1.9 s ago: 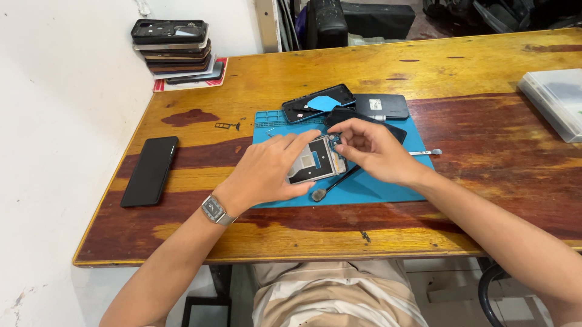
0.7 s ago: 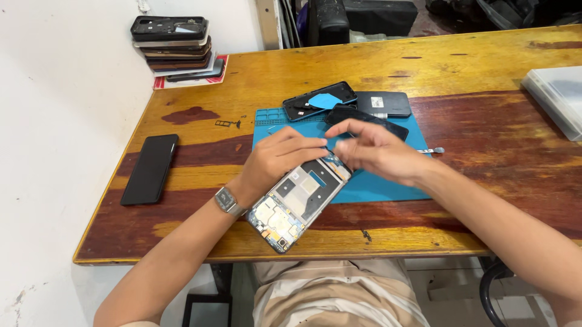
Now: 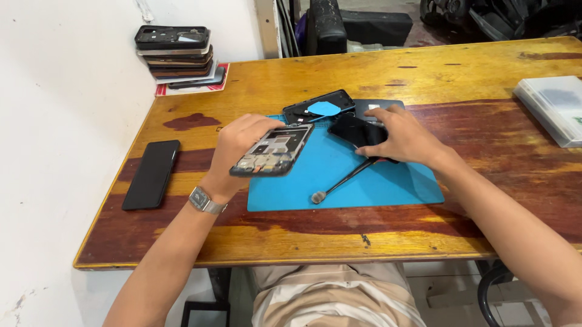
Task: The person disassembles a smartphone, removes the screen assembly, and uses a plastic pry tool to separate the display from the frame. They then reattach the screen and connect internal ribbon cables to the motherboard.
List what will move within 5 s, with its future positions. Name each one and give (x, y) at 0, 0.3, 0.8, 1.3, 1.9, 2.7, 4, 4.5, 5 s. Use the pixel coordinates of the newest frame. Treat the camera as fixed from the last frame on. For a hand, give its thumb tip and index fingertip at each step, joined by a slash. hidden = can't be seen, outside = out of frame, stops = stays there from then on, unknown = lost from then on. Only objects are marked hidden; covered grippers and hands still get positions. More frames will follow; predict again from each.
opened smartphone frame with circuit boards: (275, 150) (269, 133) (275, 127) (284, 129) (285, 127) (295, 130) (311, 165) (309, 155) (311, 134)
black display panel with orange ribbon cable: (360, 133) (361, 126) (353, 122) (344, 135) (341, 134) (334, 144) (330, 159) (334, 151) (321, 161)
left hand: (281, 147)/(279, 127) (284, 139)/(271, 139) (287, 140)/(273, 141) (290, 145)/(283, 144) (291, 152)/(285, 146) (300, 153)/(290, 151) (323, 171)/(320, 128) (325, 187)/(306, 139) (293, 164)/(305, 134)
right hand: (360, 156)/(369, 115) (362, 149)/(376, 116) (349, 160)/(346, 108) (338, 174)/(339, 116) (336, 173)/(337, 117) (333, 174)/(334, 118) (329, 195)/(324, 134) (329, 190)/(325, 137) (318, 194)/(326, 136)

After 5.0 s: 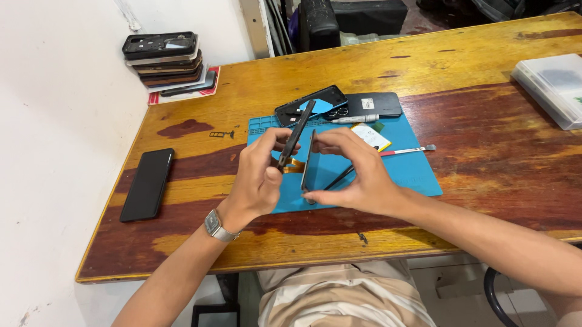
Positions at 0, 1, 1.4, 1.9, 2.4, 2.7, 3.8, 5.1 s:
opened smartphone frame with circuit boards: (296, 136) (298, 129) (293, 129) (294, 130) (285, 133) (283, 132) (278, 130) (274, 129)
black display panel with orange ribbon cable: (309, 163) (319, 153) (314, 158) (313, 158) (309, 155) (311, 152) (304, 158) (304, 152)
left hand: (276, 170)/(292, 136) (291, 171)/(292, 134) (289, 170)/(290, 133) (290, 170)/(290, 132) (278, 167)/(289, 136) (276, 167)/(288, 136) (273, 162)/(285, 132) (270, 160)/(282, 123)
right hand: (310, 197)/(314, 137) (310, 189)/(320, 138) (308, 193)/(317, 138) (309, 195)/(313, 138) (310, 194)/(310, 135) (311, 190)/(311, 130) (307, 193)/(302, 135) (310, 186)/(303, 128)

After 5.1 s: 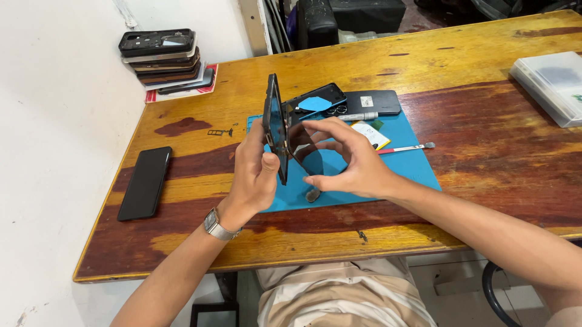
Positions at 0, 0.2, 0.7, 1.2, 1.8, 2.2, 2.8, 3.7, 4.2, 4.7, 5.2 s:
opened smartphone frame with circuit boards: (275, 126) (274, 126) (282, 128) (293, 132) (299, 134) (300, 135) (309, 134) (319, 121) (311, 125) stops
black display panel with orange ribbon cable: (305, 150) (303, 148) (305, 145) (312, 141) (318, 141) (313, 142) (319, 133) hidden hidden hidden hidden
left hand: (270, 158)/(282, 120) (269, 155)/(281, 119) (279, 157)/(289, 127) (294, 161)/(293, 134) (301, 157)/(298, 133) (301, 157)/(279, 116) (311, 157)/(296, 125) (324, 182)/(298, 130) (322, 181)/(307, 139) (326, 178)/(310, 143) (322, 177)/(310, 137)
right hand: (310, 183)/(303, 125) (310, 184)/(306, 123) (309, 182)/(303, 122) (310, 181)/(308, 121) (312, 182)/(315, 121) (309, 184)/(312, 123) (311, 173)/(315, 119) (340, 122)/(327, 123) (334, 127)/(319, 129) (334, 128)/(321, 131) (330, 131)/(317, 131)

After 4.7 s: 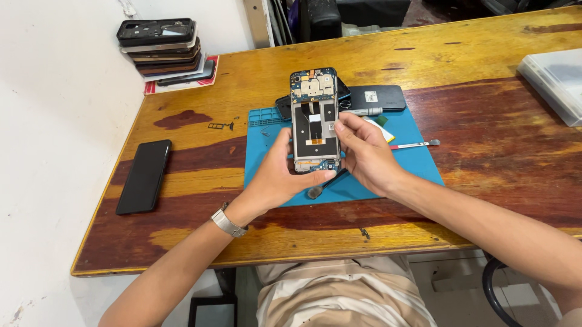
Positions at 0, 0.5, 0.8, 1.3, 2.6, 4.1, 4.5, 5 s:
left hand: (331, 175)/(315, 138) (326, 174)/(314, 132) (321, 169)/(316, 132) (319, 166)/(312, 136) (318, 169)/(315, 137) (317, 167)/(310, 132) (314, 164)/(306, 134) (312, 164)/(305, 137)
right hand: (339, 123)/(325, 125) (335, 126)/(321, 126) (328, 152)/(316, 124) (330, 171)/(315, 116) (334, 167)/(315, 120) (328, 163)/(314, 119) (341, 158)/(329, 117) (335, 165)/(326, 154)

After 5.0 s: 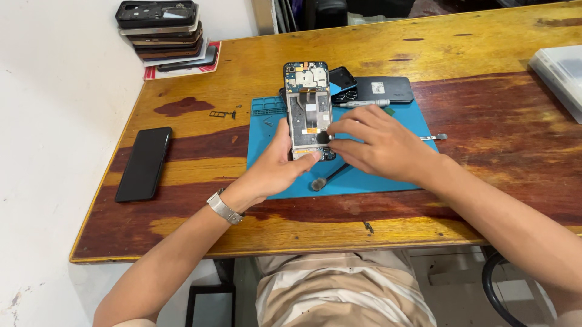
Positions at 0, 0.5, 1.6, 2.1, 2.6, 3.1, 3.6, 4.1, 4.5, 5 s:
right hand: (340, 157)/(333, 146) (344, 158)/(334, 148) (336, 160)/(332, 150) (335, 162)/(337, 151) (336, 166)/(339, 158) (337, 162)/(330, 151) (339, 156)/(334, 145) (336, 158)/(333, 145) (339, 162)/(337, 152) (337, 165)/(339, 154)

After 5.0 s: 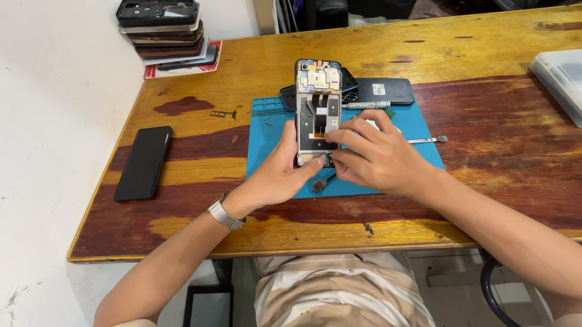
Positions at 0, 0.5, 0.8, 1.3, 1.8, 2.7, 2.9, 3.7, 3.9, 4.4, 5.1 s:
opened smartphone frame with circuit boards: (318, 113) (316, 110) (317, 112) (323, 114) (322, 116) (313, 110) (310, 109) (305, 100) (305, 101) (304, 98) (312, 103)
left hand: (322, 160)/(318, 125) (320, 157)/(315, 123) (321, 157)/(317, 125) (323, 162)/(318, 135) (321, 163)/(315, 136) (318, 155)/(313, 124) (316, 152)/(309, 122) (317, 146)/(308, 115) (315, 147)/(306, 116) (315, 147)/(305, 114) (319, 154)/(311, 122)
right hand: (339, 166)/(340, 155) (342, 159)/(344, 149) (341, 163)/(342, 154) (341, 168)/(344, 159) (337, 171)/(340, 159) (334, 162)/(334, 150) (338, 157)/(334, 143) outside/(333, 295) outside/(340, 289) (343, 151)/(336, 134) (340, 150)/(340, 141)

